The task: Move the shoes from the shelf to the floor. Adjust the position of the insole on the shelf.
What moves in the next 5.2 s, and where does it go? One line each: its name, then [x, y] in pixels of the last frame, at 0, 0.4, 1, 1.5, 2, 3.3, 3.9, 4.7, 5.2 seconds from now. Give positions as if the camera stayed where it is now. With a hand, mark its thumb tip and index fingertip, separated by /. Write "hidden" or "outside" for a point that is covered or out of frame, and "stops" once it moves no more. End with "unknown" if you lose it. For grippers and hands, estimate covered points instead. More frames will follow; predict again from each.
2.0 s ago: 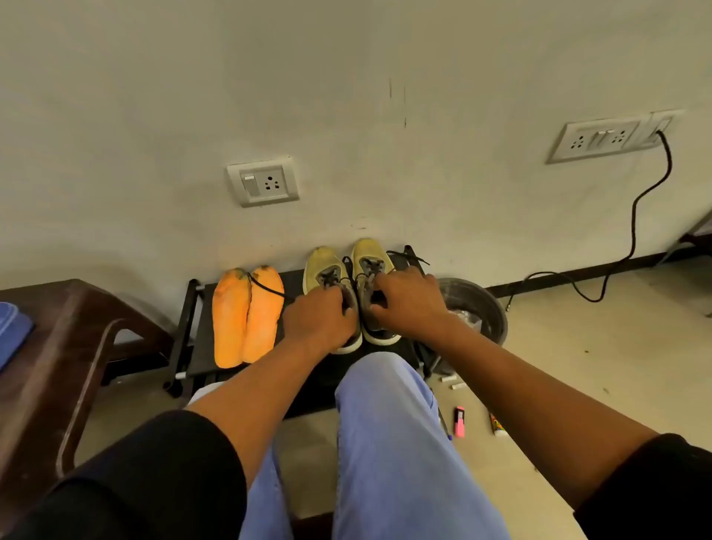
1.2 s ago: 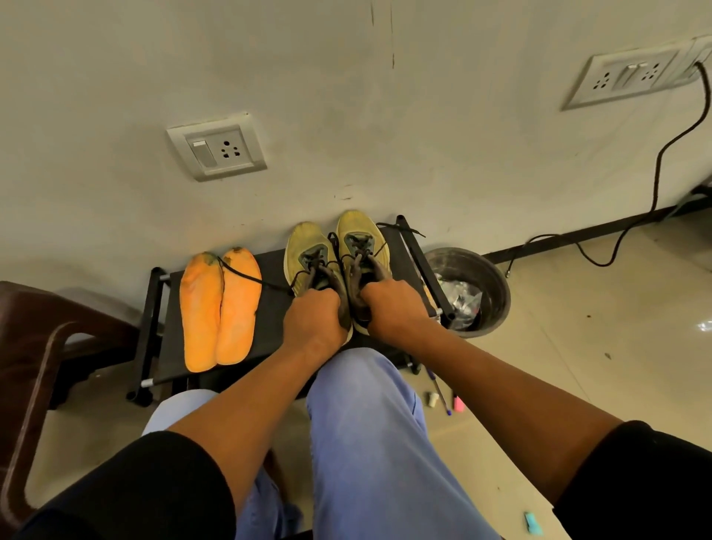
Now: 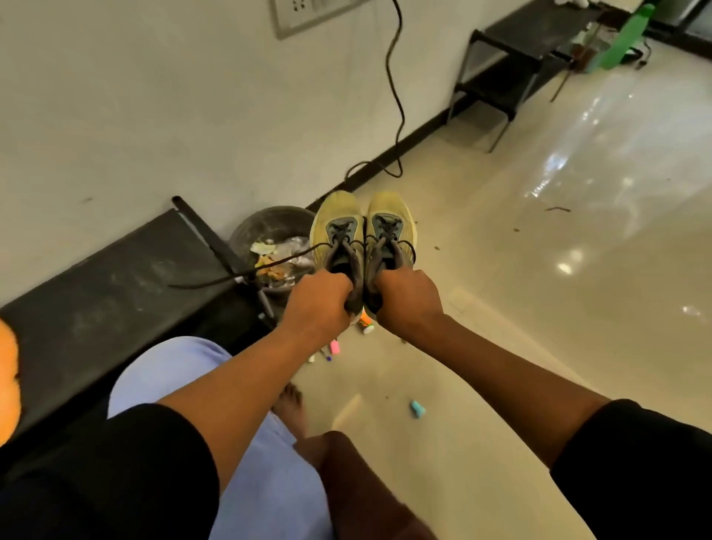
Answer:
yellow-green sneaker with black laces: [338, 248] [385, 315] [388, 342] [386, 342] [388, 342] hidden hidden hidden hidden
yellow-green sneaker with black laces: [388, 248] [423, 324] [424, 347] [420, 349] [424, 347] hidden hidden hidden hidden
orange insole: [7, 381] [7, 381] [7, 381] [7, 381] [7, 381] [7, 381] outside [10, 360] [66, 317]
left hand: [352, 308]/[347, 306] [378, 360]/[377, 359] [373, 383]/[378, 383] [369, 388]/[371, 382] [378, 369]/[374, 363] [2, 359]/outside outside outside outside
right hand: [379, 302]/[379, 296] [400, 367]/[401, 366] [406, 384]/[400, 384] [401, 395]/[395, 388] [396, 372]/[400, 366] outside/[25, 334] outside [18, 333]/[2, 330] [77, 288]/[62, 282]

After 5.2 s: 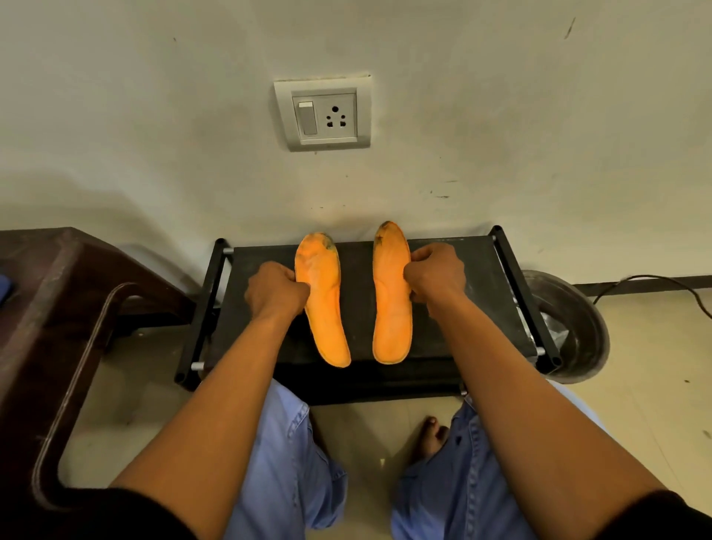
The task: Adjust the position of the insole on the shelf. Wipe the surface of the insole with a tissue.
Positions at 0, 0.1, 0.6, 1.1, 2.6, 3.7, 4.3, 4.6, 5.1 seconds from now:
crumpled white tissue: hidden hidden hidden hidden outside [352, 258] [319, 269] [317, 280] [336, 259]
left hand: [301, 289]/[301, 288] [301, 293]/[299, 292] [274, 307]/[265, 307] outside outside [295, 285]/[285, 274] [295, 271]/[286, 260] [331, 299]/[287, 283] [344, 303]/[304, 272]
right hand: [412, 274]/[406, 262] [414, 274]/[412, 264] [305, 315]/[308, 290] [9, 353]/[29, 326] outside [356, 256]/[360, 246] [329, 262]/[326, 244] [325, 291]/[308, 270] [344, 259]/[338, 251]

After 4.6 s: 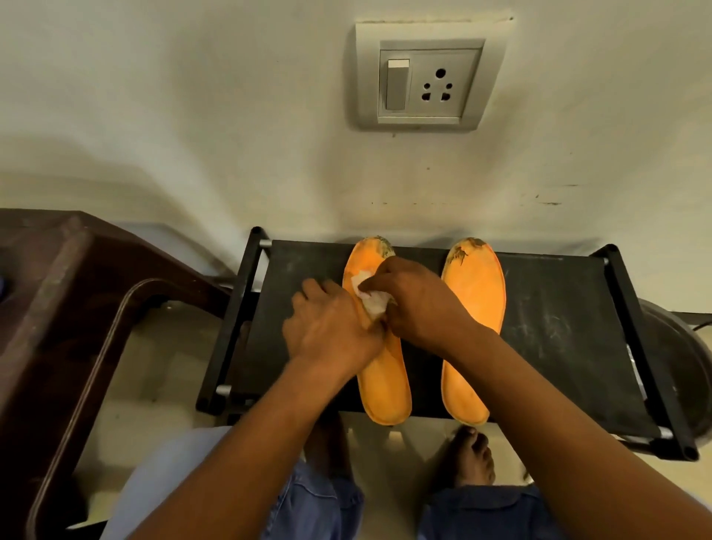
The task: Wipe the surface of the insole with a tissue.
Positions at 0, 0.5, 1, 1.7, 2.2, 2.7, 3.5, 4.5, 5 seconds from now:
orange insole: [378, 331] [372, 320] [362, 302] [364, 302] stops
crumpled white tissue: [370, 295] [397, 272] [399, 276] [397, 269] [398, 264] [412, 255] [381, 302] [398, 297] [416, 265]
left hand: [388, 325]/[333, 295] [403, 329]/[355, 283] [382, 337]/[360, 288] [383, 335]/[362, 294] [381, 335]/[362, 292] [383, 333]/[364, 290] [382, 329]/[363, 292] [384, 329]/[362, 295] [383, 332]/[361, 288]
right hand: [380, 310]/[360, 282] [408, 273]/[400, 260] [412, 275]/[404, 257] [404, 284]/[395, 275] [413, 274]/[404, 267] [429, 262]/[417, 254] [384, 305]/[386, 303] [405, 298]/[400, 289] [421, 265]/[424, 251]

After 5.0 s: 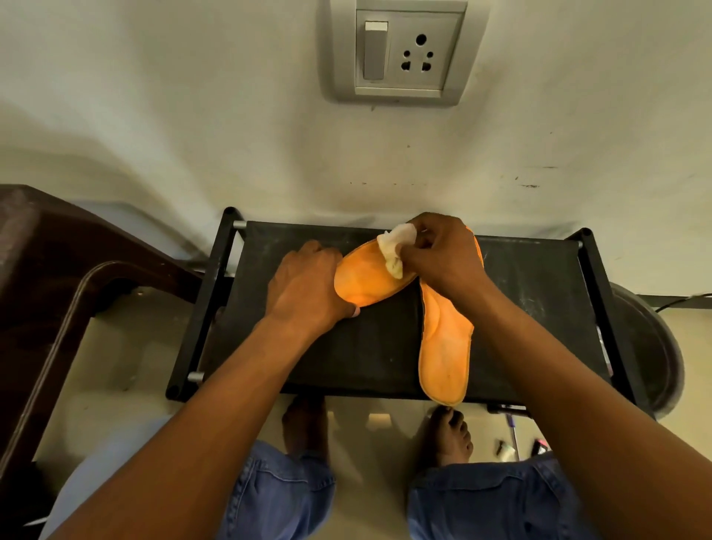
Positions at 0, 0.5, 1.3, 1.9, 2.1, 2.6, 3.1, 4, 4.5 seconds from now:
crumpled white tissue: [396, 247] [385, 278] [387, 263] [385, 249] [376, 253] [377, 242] [396, 236] [383, 298] [395, 272]
left hand: [362, 315]/[341, 271] [360, 314]/[341, 268] [363, 315]/[342, 270] [364, 315]/[344, 275] [363, 317]/[344, 274] [362, 314]/[343, 274] [361, 309]/[344, 271] [368, 305]/[350, 288] [366, 322]/[343, 287]
right hand: [401, 247]/[404, 233] [396, 273]/[377, 263] [378, 267]/[383, 247] [393, 245]/[395, 241] [387, 251]/[383, 246] [387, 238]/[385, 237] [409, 235]/[407, 231] [392, 292]/[383, 281] [402, 267]/[397, 255]

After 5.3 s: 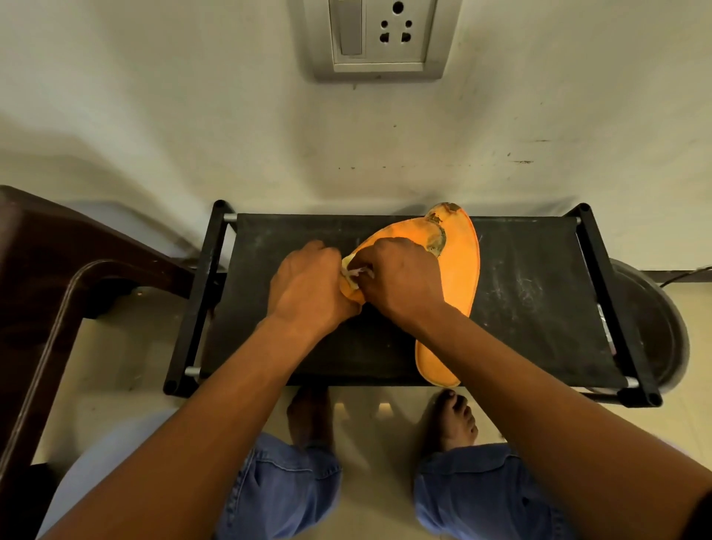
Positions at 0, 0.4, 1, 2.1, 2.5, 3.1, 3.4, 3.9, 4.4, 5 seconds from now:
orange insole: [352, 276] [352, 277] [352, 276] [368, 289] [367, 291] [366, 291] [367, 292] [325, 273] [341, 265] [341, 267]
crumpled white tissue: [354, 271] [352, 266] [353, 270] [371, 263] [363, 276] [360, 270] [362, 272] [361, 251] [357, 264] [335, 274]
left hand: [363, 302]/[337, 282] [364, 308]/[339, 274] [365, 311]/[340, 274] [354, 273]/[347, 261] [351, 234]/[357, 232] [348, 229]/[344, 238] [359, 234]/[363, 238] [277, 246]/[281, 250] [311, 295]/[304, 295] [324, 299]/[333, 233]
right hand: [358, 264]/[351, 257] [356, 259]/[351, 255] [359, 263]/[356, 254] [380, 258]/[369, 245] [371, 269]/[353, 260] [367, 264]/[353, 254] [367, 266]/[354, 255] [371, 249]/[363, 236] [363, 259]/[355, 244] [344, 273]/[338, 262]

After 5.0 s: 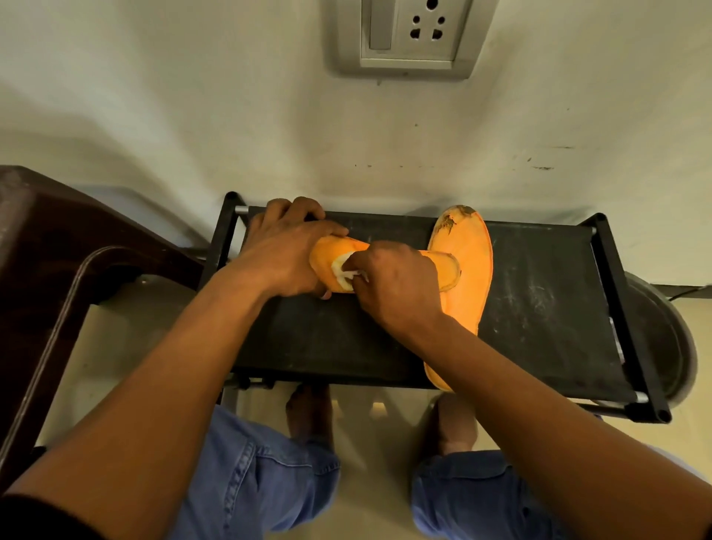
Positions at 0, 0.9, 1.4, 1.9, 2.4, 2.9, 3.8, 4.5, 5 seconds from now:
orange insole: [352, 265] [331, 278] [345, 279] [342, 276] [343, 282] [344, 282] [341, 287] stops
crumpled white tissue: [345, 272] [399, 243] [385, 253] [353, 290] [395, 246] [402, 236] [355, 257] [348, 270] [363, 281]
left hand: [332, 297]/[345, 230] [336, 320]/[326, 252] [351, 314]/[337, 262] [354, 304]/[333, 277] [355, 305]/[339, 283] [355, 308]/[340, 282] [345, 333]/[329, 261] [347, 332]/[332, 263] [348, 333]/[331, 267]
right hand: [354, 271]/[349, 260] [415, 239]/[408, 228] [398, 249]/[389, 237] [351, 286]/[344, 278] [402, 243]/[399, 231] [413, 235]/[412, 229] [364, 263]/[357, 248] [359, 268]/[354, 258] [373, 275]/[364, 264]

